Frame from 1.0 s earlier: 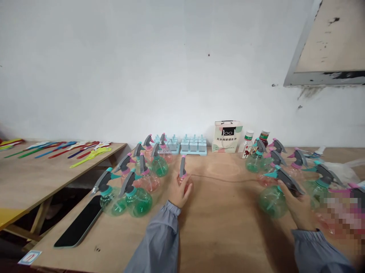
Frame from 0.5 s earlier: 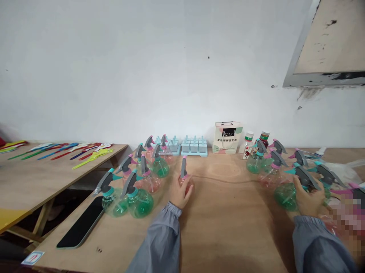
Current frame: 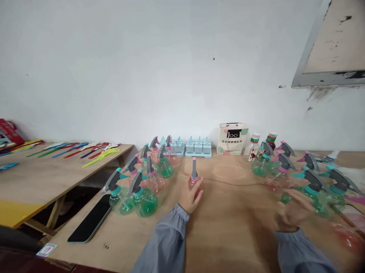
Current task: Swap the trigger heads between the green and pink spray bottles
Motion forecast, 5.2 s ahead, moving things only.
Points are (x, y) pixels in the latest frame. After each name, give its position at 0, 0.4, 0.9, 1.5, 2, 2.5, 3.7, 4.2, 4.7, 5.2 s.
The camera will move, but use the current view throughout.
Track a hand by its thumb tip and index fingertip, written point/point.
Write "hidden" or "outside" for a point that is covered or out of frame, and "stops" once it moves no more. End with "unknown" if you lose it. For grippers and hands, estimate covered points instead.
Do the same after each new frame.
pink spray bottle: (194, 181) (213, 194) (217, 196) (219, 197) (221, 199) hidden (244, 211) (349, 267) (345, 241) (342, 239)
green spray bottle: (144, 199) (144, 199) (144, 199) (190, 188) (192, 182) (191, 183) (192, 183) (192, 184) (192, 185) (200, 188)
left hand: (200, 191)/(202, 179) (213, 210)/(214, 193) (143, 193)/(124, 193) (196, 191)/(184, 181) (198, 191)/(186, 176) (195, 188)/(186, 176) (195, 187)/(186, 175) (196, 187)/(186, 176) (196, 187)/(185, 175) (202, 193)/(194, 179)
right hand: (261, 192)/(267, 184) (208, 183)/(210, 168) (209, 186)/(209, 172) (219, 175)/(212, 172) (220, 176)/(217, 175) unknown

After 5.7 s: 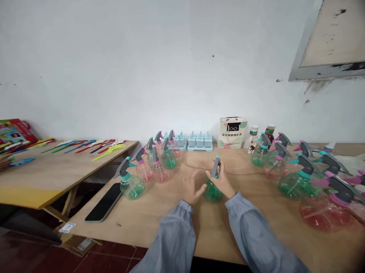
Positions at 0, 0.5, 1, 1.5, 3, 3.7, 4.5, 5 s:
green spray bottle: (214, 187) (221, 192) (221, 197) (219, 198) (243, 177) (246, 167) (245, 154) (244, 154)
pink spray bottle: (160, 170) (164, 168) (185, 172) (186, 172) (188, 173) (188, 173) (193, 174) (215, 185)
left hand: (202, 183)/(195, 171) (171, 169)/(158, 165) (193, 177)/(180, 166) (194, 179)/(183, 166) (194, 179)/(184, 166) (195, 179)/(185, 167) (199, 181)/(189, 168) (216, 194)/(208, 176)
right hand: (206, 173)/(213, 159) (221, 171)/(214, 166) (223, 174)/(217, 172) (223, 173)/(217, 170) (240, 164)/(242, 161) (240, 171)/(254, 166) (241, 158)/(253, 159) (211, 178)/(214, 164)

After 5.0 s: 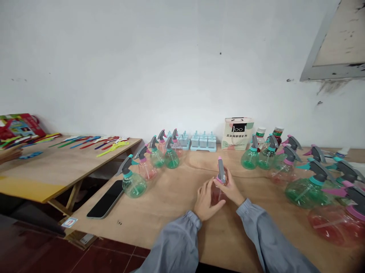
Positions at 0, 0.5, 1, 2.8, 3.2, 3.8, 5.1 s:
pink spray bottle: (218, 187) (228, 193) (228, 198) (227, 198) (229, 197) (267, 178) (262, 167)
green spray bottle: (171, 157) (171, 153) (189, 169) (191, 170) (191, 170) (191, 170) (215, 184)
left hand: (220, 197)/(211, 177) (178, 158)/(163, 151) (195, 175)/(183, 166) (198, 177)/(186, 166) (198, 177)/(186, 166) (198, 177)/(186, 166) (222, 197)/(211, 177)
right hand: (214, 180)/(218, 165) (229, 179)/(225, 172) (230, 178)/(224, 172) (229, 177)/(223, 175) (227, 178)/(226, 179) (262, 169)/(271, 165) (218, 177)/(229, 161)

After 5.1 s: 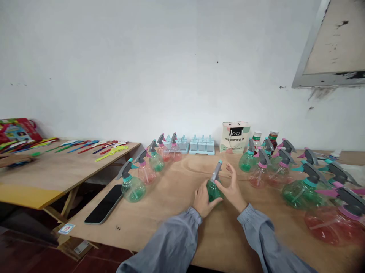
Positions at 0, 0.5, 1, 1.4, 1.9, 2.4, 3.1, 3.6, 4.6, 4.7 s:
green spray bottle: (214, 187) (220, 192) (224, 188) (231, 195) (229, 198) (227, 201) (226, 202) (253, 199) (274, 193) (274, 193)
pink spray bottle: (175, 151) (175, 147) (183, 165) (195, 182) (195, 182) (195, 182) (196, 182) (195, 182) (198, 185) (204, 189)
left hand: (221, 200)/(209, 180) (181, 146)/(177, 143) (189, 167)/(190, 162) (201, 191)/(200, 178) (201, 192)/(201, 179) (201, 192)/(201, 178) (201, 192)/(200, 178) (201, 192)/(200, 178) (204, 198)/(205, 181) (207, 200)/(211, 184)
right hand: (216, 180)/(226, 164) (218, 182)/(224, 167) (219, 181)/(221, 168) (231, 179)/(228, 180) (234, 177)/(229, 174) (231, 180)/(227, 177) (229, 181)/(227, 180) (256, 179)/(258, 175) (247, 193)/(254, 181) (224, 192)/(232, 176)

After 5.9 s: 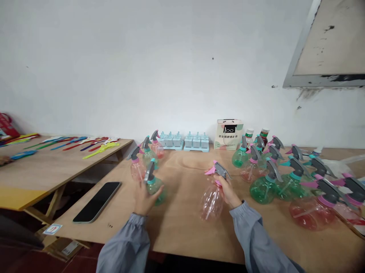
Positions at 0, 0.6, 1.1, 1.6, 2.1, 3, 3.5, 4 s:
pink spray bottle: (213, 199) (216, 200) (212, 197) (213, 198) (232, 204) (272, 216) (283, 209) (282, 207)
green spray bottle: (153, 187) (182, 179) stops
left hand: (162, 184)/(150, 174) (187, 178)/(179, 173) stops

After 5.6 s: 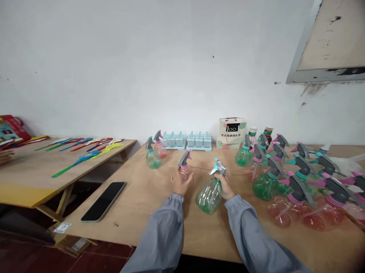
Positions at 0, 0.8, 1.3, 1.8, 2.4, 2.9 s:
green spray bottle: (210, 193) (209, 194) (209, 198) (210, 190) (226, 172) (227, 161)
right hand: (214, 174)/(211, 166) (214, 176)/(210, 171) (211, 179)/(208, 173) (214, 172)/(212, 170) (221, 169)/(236, 161) (219, 166)/(234, 163)

